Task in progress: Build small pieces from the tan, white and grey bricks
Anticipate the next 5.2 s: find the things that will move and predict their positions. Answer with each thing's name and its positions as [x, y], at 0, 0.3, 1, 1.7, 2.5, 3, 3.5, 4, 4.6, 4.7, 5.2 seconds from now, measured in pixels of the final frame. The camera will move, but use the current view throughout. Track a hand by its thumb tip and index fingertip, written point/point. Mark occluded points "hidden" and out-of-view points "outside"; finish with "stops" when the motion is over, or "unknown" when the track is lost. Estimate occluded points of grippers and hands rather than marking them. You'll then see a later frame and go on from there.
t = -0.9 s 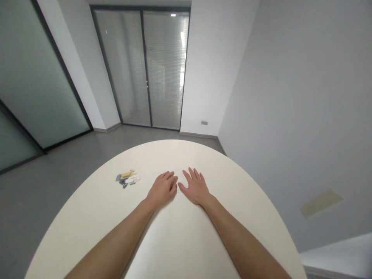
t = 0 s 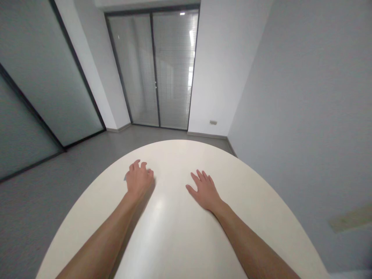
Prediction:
small tan brick: [146, 175] [155, 176] [178, 178] [188, 179] [191, 177] stops
left hand: [149, 169]/[146, 165] [140, 171]/[144, 167] [179, 181]/[181, 178] [188, 182]/[188, 175] stops

